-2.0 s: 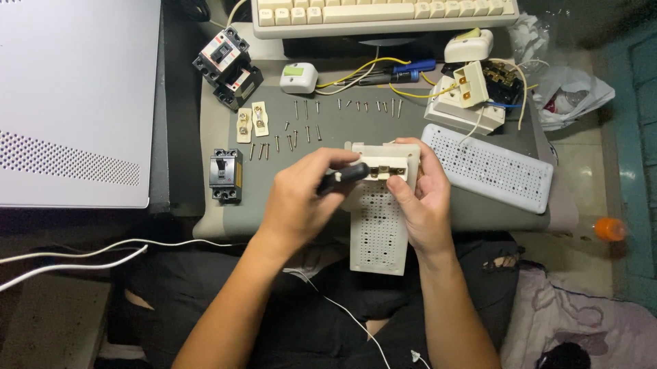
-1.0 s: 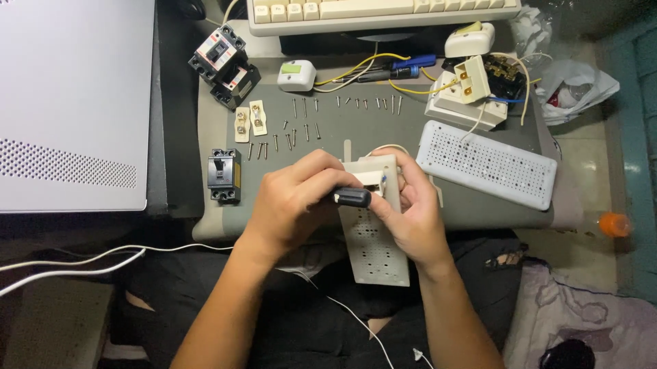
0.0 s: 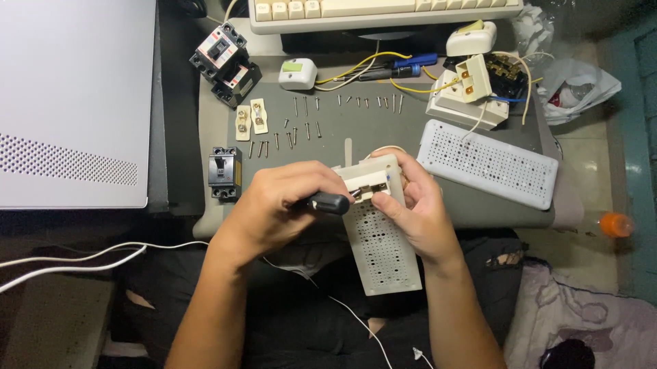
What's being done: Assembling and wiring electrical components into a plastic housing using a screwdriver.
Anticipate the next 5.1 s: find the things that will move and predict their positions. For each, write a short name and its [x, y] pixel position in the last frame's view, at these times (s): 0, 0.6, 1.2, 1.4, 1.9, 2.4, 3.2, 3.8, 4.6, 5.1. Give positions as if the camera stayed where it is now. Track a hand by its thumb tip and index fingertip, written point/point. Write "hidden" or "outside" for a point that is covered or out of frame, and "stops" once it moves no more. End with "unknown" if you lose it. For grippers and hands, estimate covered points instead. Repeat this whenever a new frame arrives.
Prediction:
white perforated plastic mounting board: [381, 229] [378, 225] [376, 223] [374, 223] [381, 216] [393, 184] [416, 206] [421, 208] [409, 212] [397, 214]
black screwdriver: [327, 203] [329, 191] [344, 190] [343, 189] [316, 182] [325, 177] [346, 168] [327, 159] [316, 155] [303, 151]
white fuse holder base with brass contacts: [366, 186] [362, 185] [364, 187] [363, 186] [367, 180] [363, 175] [415, 169] [417, 168] [404, 177] [385, 181]
left hand: [333, 202]/[347, 202] [315, 200]/[337, 191] [327, 201]/[337, 190] [328, 201]/[337, 189] [337, 185]/[338, 170] [345, 155]/[361, 180] [330, 179]/[332, 168] [324, 174]/[328, 146] [328, 155]/[341, 153] [360, 190]/[363, 192]
right hand: [375, 191]/[378, 150] [364, 197]/[367, 167] [364, 188]/[356, 176] [361, 186]/[354, 174] [382, 183]/[377, 170] [391, 180]/[377, 167] [420, 167]/[427, 153] [422, 167]/[431, 153] [409, 178]/[414, 163] [396, 180]/[394, 170]

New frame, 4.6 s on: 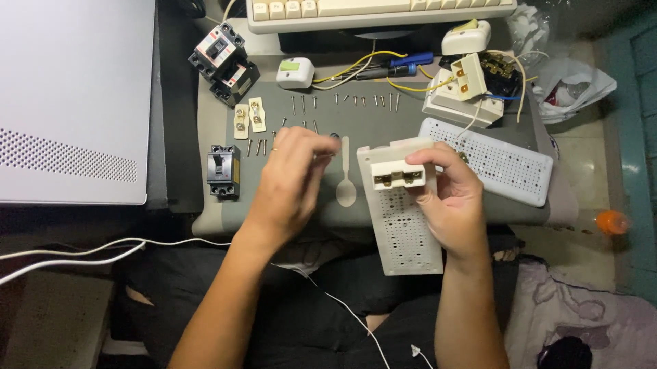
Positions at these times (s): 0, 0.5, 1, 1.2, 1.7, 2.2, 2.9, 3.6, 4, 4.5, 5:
white perforated plastic mounting board: [403, 210] [391, 212] [391, 215] [391, 213] [395, 206] [398, 211] [387, 212] stops
white fuse holder base with brass contacts: [398, 175] [380, 180] [372, 181] [374, 179] [388, 158] [388, 169] [370, 177] stops
left hand: [323, 154]/[336, 152] [353, 187]/[356, 189] [360, 189]/[355, 202] [354, 183]/[356, 193] [337, 172]/[343, 159] [321, 161]/[322, 165] [338, 175]/[345, 177] [346, 188]/[345, 195] [348, 183]/[344, 193] [350, 183]/[345, 186] [355, 181]/[343, 187]
right hand: [404, 176]/[408, 161] [391, 178]/[389, 169] [386, 183]/[381, 171] [390, 180]/[384, 166] [402, 166]/[404, 145] [400, 171]/[401, 155] [378, 178]/[377, 162] [374, 183]/[370, 169] [372, 186]/[366, 174] [379, 187]/[366, 175] [379, 185]/[370, 171]

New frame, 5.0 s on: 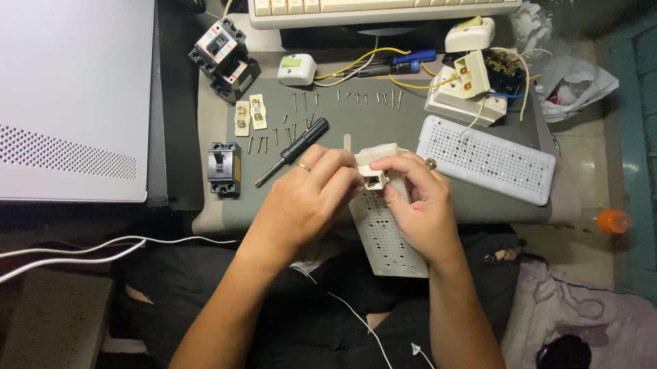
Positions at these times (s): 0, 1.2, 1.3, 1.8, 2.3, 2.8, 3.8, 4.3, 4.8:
black screwdriver: [296, 149] [296, 149] [296, 149] [296, 149] [296, 149] [292, 153] [308, 197] [319, 202] [335, 207]
left hand: [358, 179]/[346, 184] [355, 188]/[357, 173] [356, 186]/[356, 174] [356, 187]/[353, 175] [358, 189]/[353, 175] [283, 172]/[269, 160] [336, 205]/[273, 179] [340, 212]/[293, 186] [353, 214]/[339, 219]
right hand: [381, 183]/[373, 169] [382, 190]/[380, 163] [381, 188]/[381, 163] [382, 189]/[385, 141] [381, 182]/[384, 149] [392, 170]/[399, 140] [384, 178]/[390, 143] [380, 181]/[384, 147] [381, 180]/[385, 148]

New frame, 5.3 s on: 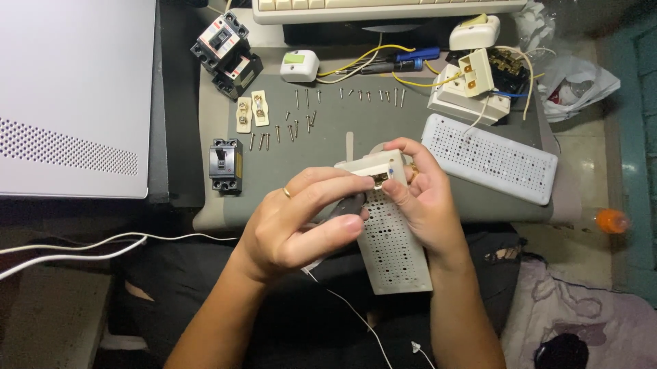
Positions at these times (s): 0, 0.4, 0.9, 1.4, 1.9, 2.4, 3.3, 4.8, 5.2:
white perforated plastic mounting board: [389, 224] [390, 226] [388, 226] [386, 225] [385, 225] [387, 221] [404, 210] [410, 209] [410, 209]
black screwdriver: [348, 206] [351, 209] [352, 213] [351, 217] [357, 193] [359, 188] [374, 185] [375, 189] [366, 195]
white fuse holder base with brass contacts: [374, 176] [371, 174] [366, 178] [367, 178] [366, 179] [366, 174] [396, 167] [404, 168] [404, 169]
left hand: [364, 212]/[363, 219] [359, 226]/[368, 218] [339, 238]/[372, 235] [350, 242]/[365, 232] [348, 233]/[370, 226] [359, 212]/[369, 184] [359, 209]/[369, 184] [357, 213]/[373, 189] [362, 217]/[363, 181]
right hand: [384, 176]/[387, 146] [383, 181]/[387, 151] [382, 182]/[385, 150] [382, 184]/[387, 151] [382, 185]/[385, 151] [381, 182]/[391, 149] [406, 181]/[432, 144] [408, 187]/[447, 151] [408, 187]/[446, 152]

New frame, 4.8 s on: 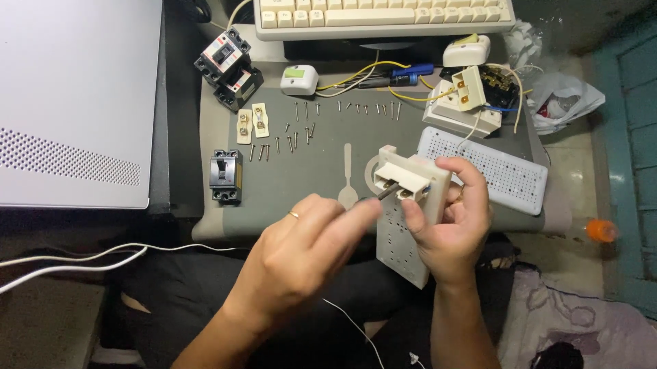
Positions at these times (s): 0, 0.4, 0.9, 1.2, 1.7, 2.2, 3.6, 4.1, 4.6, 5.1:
white perforated plastic mounting board: [407, 220] [406, 220] [408, 221] [407, 220] [390, 229] [383, 234] [390, 224] stops
black screwdriver: [374, 201] [364, 207] [368, 215] [366, 215] hidden hidden [338, 180] [291, 163] stops
white fuse holder base with brass contacts: [400, 180] [401, 181] [403, 180] [401, 180] [391, 188] [380, 194] [392, 169] [388, 168] [385, 167] [385, 172]
cream fuse holder cover: [244, 125] [244, 125] [244, 125] [244, 125] [244, 125] [244, 125] [244, 125] [244, 125] [242, 125] [260, 129]
left hand: [357, 224]/[372, 201] [362, 228]/[363, 194] [365, 243]/[392, 222] [360, 246]/[395, 228] [353, 212]/[351, 178] [353, 195]/[355, 199] [336, 190]/[341, 163] [241, 135]/[228, 131] [236, 135]/[234, 128] [254, 141]/[249, 114]
right hand: [405, 199]/[442, 164] [405, 199]/[440, 165] [411, 198]/[444, 163] [409, 199]/[439, 163] [411, 193]/[415, 153] [400, 197]/[390, 157] [425, 166]/[401, 153] [413, 163]/[392, 148] [415, 163]/[395, 147] [413, 166]/[389, 150]

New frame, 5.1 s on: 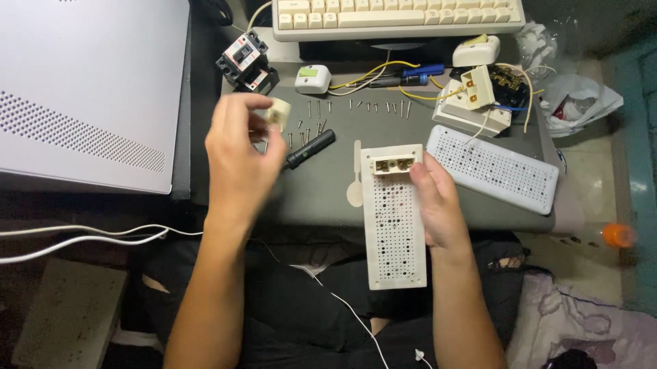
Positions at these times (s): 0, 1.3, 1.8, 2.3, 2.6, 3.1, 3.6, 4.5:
white perforated plastic mounting board: [395, 217] [376, 210] [375, 211] [382, 214] [385, 213] stops
white fuse holder base with brass contacts: [393, 164] [380, 165] [382, 164] [387, 169] [393, 172] [398, 178] [399, 184] [391, 177]
cream fuse holder cover: [275, 114] [367, 166] [383, 174] [391, 181] [396, 184] [400, 190] [403, 194] [391, 188]
left hand: [270, 130]/[266, 105] [350, 161]/[350, 153] [363, 169]/[365, 163] [374, 175]/[376, 173] [378, 182]/[377, 173] [377, 183]/[384, 179] [384, 186]/[386, 185] [380, 191]/[376, 145]
right hand: [420, 158]/[398, 143] [409, 167]/[413, 134] [414, 175]/[408, 150] [390, 185]/[413, 155] [393, 187]/[420, 159] [387, 198]/[421, 161] [388, 199]/[422, 170] [403, 191]/[409, 151]

